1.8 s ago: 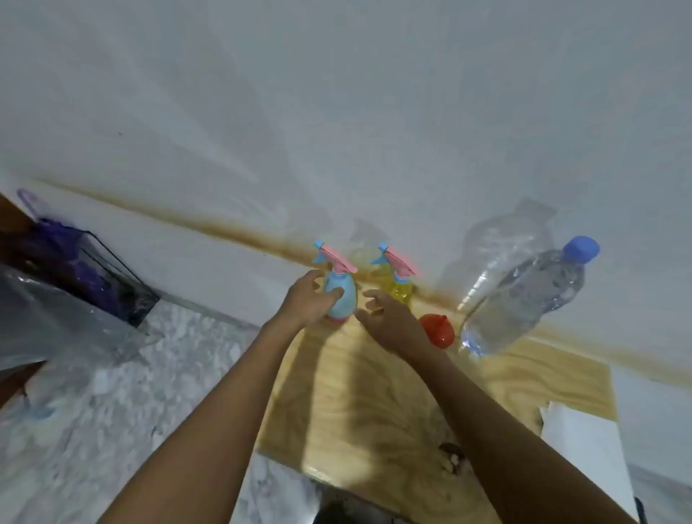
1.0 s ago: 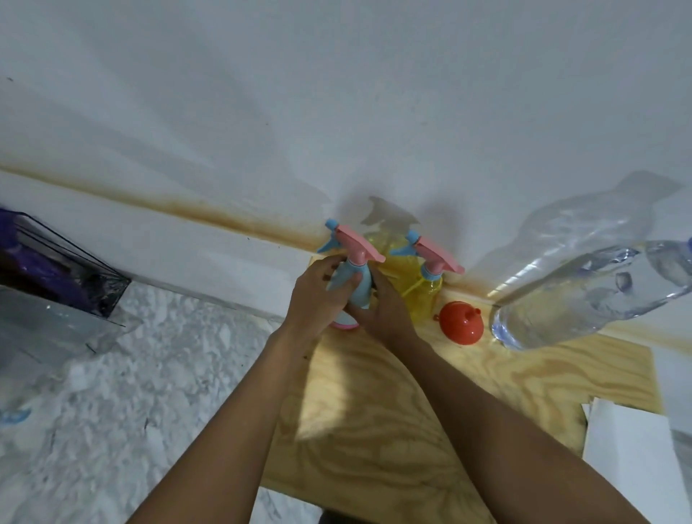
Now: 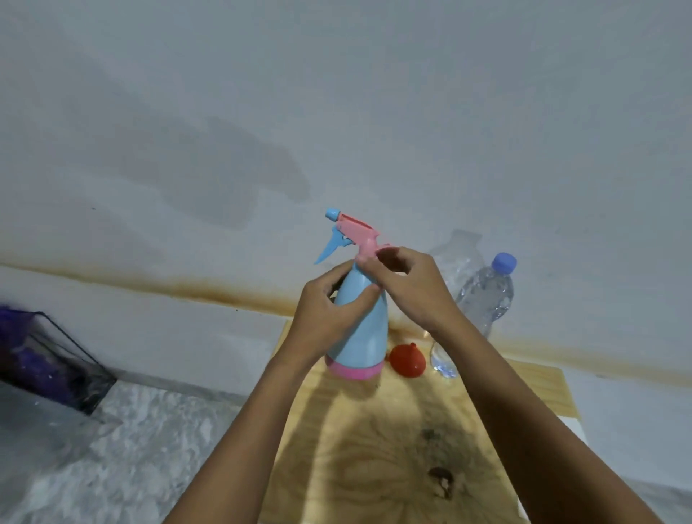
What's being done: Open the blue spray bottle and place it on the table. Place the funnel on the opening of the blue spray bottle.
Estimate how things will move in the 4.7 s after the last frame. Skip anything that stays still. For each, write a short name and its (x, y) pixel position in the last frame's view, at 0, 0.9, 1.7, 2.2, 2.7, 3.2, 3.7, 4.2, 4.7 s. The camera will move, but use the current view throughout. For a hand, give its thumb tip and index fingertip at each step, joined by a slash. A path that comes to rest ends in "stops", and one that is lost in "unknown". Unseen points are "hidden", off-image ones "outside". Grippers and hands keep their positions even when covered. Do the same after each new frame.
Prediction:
blue spray bottle body: (359, 324) (348, 344) (349, 323) (355, 317) (359, 317) (360, 331) (353, 377) (360, 405) (362, 407)
pink and blue spray nozzle: (356, 232) (352, 231) (374, 222) (364, 222) (373, 224) (412, 220) (486, 293) (418, 358) (396, 383)
left hand: (376, 283)/(374, 262) (365, 324)/(361, 293) (372, 306)/(363, 267) (381, 304)/(367, 264) (387, 308)/(370, 267) (384, 330)/(359, 289) (372, 379)/(351, 343) (378, 418)/(357, 383) (376, 407)/(362, 388)
right hand: (361, 258)/(362, 257) (354, 256)/(341, 272) (353, 251)/(358, 241) (355, 253)/(362, 245) (366, 248)/(366, 250) (409, 232)/(403, 219) (469, 300)/(459, 291) (414, 371)/(415, 378) (392, 393)/(401, 410)

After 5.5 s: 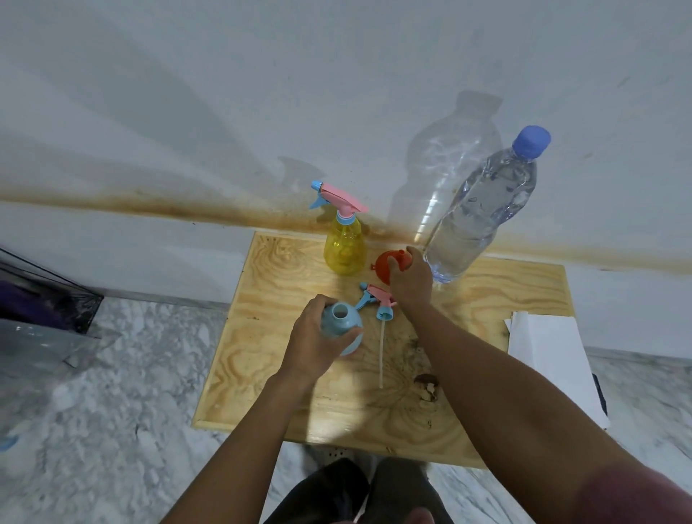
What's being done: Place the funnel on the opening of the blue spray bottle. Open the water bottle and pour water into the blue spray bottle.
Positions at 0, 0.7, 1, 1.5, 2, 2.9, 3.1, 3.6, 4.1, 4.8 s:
red funnel: (390, 266) (376, 279) (360, 295) (333, 310) (340, 308) (344, 306) stops
clear plastic water bottle: (479, 214) (479, 214) (479, 214) (479, 214) (479, 214) (479, 214) (479, 214) (493, 218) (497, 224) (534, 321)
blue water bottle cap: (531, 142) (531, 142) (531, 142) (531, 142) (531, 142) (531, 142) (531, 142) (532, 140) (531, 151) (579, 264)
left hand: (361, 331)/(341, 311) (357, 320)/(326, 266) (337, 296)/(337, 267) (311, 277)/(316, 278) (322, 279)/(321, 286) (317, 283)/(322, 277) (319, 282)/(322, 276) (331, 273)/(313, 263) (522, 187)/(482, 148) (560, 304)/(531, 255)
right hand: (393, 257)/(404, 250) (392, 250)/(394, 246) (377, 251)/(375, 258) (371, 283)/(363, 266) (373, 292)/(366, 286) (423, 276)/(439, 261) (462, 251)/(508, 236) (464, 208)/(509, 186) (470, 217)/(502, 205) (484, 315)/(528, 292)

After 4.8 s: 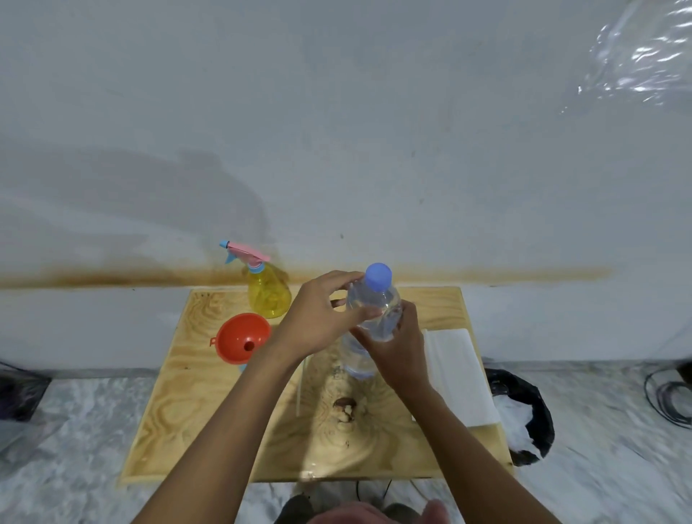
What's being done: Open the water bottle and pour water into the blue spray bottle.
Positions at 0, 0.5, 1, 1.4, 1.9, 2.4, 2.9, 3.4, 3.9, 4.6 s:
clear plastic water bottle: (369, 324) (374, 335) (376, 341) (374, 339) (372, 342) (372, 344) (371, 342) (371, 341) (372, 340) (378, 335)
blue water bottle cap: (377, 277) (378, 277) (383, 276) (382, 280) (382, 279) (382, 278) (379, 278) (378, 278) (379, 273) (400, 400)
right hand: (349, 329)/(386, 307) (408, 295)/(414, 271) (364, 274)/(373, 258) (367, 279)/(363, 256) (369, 281)/(368, 264) (361, 282)/(373, 263) (362, 286)/(380, 263) (379, 290)/(354, 259) (378, 280)/(362, 262) (395, 399)/(394, 387)

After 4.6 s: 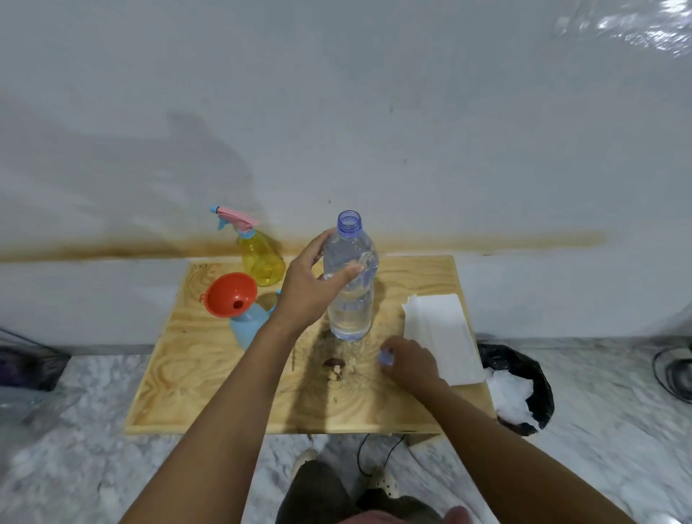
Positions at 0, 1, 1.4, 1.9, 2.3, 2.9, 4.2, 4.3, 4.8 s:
clear plastic water bottle: (350, 281) (350, 279) (347, 275) (319, 277) (303, 316) (302, 338) (307, 349) stops
left hand: (357, 265)/(336, 228) (349, 264)/(341, 230) (345, 260)/(338, 227) (259, 245)/(252, 226) (213, 289)/(206, 279) (206, 292)/(210, 287) stops
right hand: (382, 359)/(382, 348) (331, 287)/(362, 238) (331, 277)/(360, 236) (294, 274)/(313, 220) (273, 305)/(283, 252) (267, 320)/(274, 274) (266, 328)/(268, 292) stops

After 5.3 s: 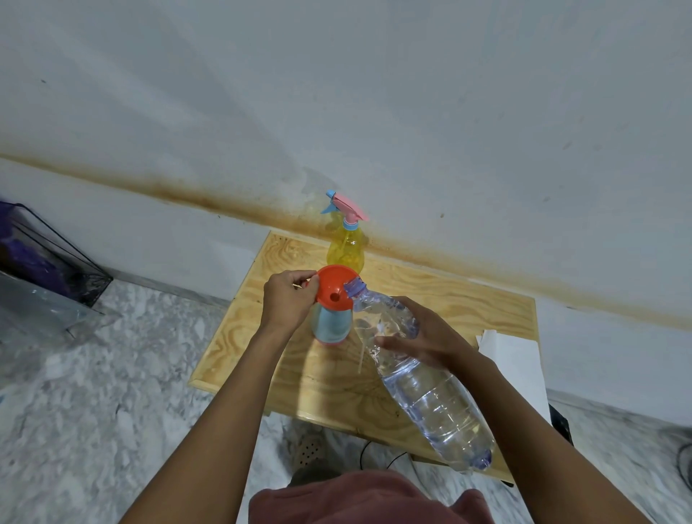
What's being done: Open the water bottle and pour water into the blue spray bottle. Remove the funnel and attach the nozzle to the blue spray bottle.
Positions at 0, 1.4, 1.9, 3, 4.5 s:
red funnel: (336, 287) (339, 288) (340, 288) (342, 288) (391, 322)
clear plastic water bottle: (418, 375) (410, 350) (438, 301) (452, 284) (447, 277)
left hand: (315, 277)/(316, 274) (314, 277)/(316, 274) (315, 277)/(317, 274) (318, 277)/(320, 274) (337, 312)/(336, 291)
right hand: (375, 339)/(379, 301) (382, 330)/(391, 282) (425, 281)/(459, 247) (432, 278)/(488, 266) (405, 349)/(408, 350)

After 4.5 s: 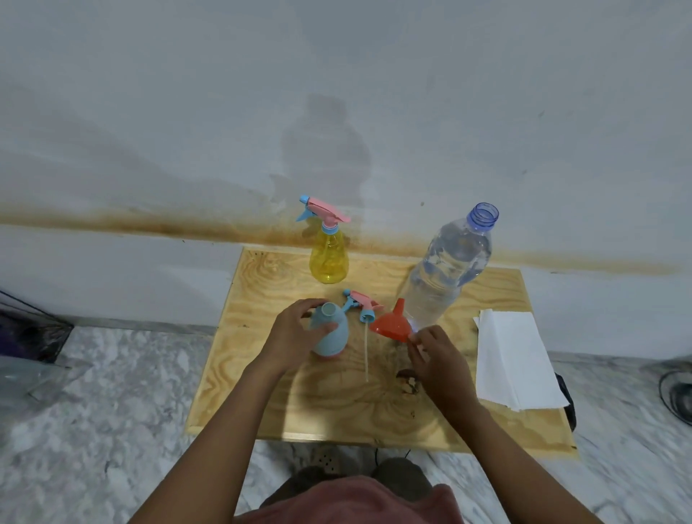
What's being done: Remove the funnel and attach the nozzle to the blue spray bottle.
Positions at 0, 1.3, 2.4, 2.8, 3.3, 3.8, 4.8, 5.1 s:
blue spray bottle body: (330, 330) (329, 327) (313, 323) (316, 329) (315, 313) (313, 311) (313, 305) (314, 305)
pink and blue spray nozzle: (362, 301) (355, 297) (367, 215) (356, 218) (320, 244) (319, 247) (321, 229) (328, 232)
red funnel: (393, 323) (369, 351) stops
left hand: (334, 323)/(329, 301) (338, 336)/(328, 302) (330, 333)/(316, 296) (336, 337)/(323, 301) (335, 318)/(322, 284) (338, 315)/(320, 281) (338, 302)/(321, 260) (338, 303)/(321, 259)
right hand: (410, 347)/(414, 348) (359, 311)/(366, 302) (366, 227)/(367, 210) (352, 229)/(353, 212) (319, 269)/(327, 251) (315, 271)/(322, 252) (308, 269)/(321, 251) (310, 268)/(320, 250)

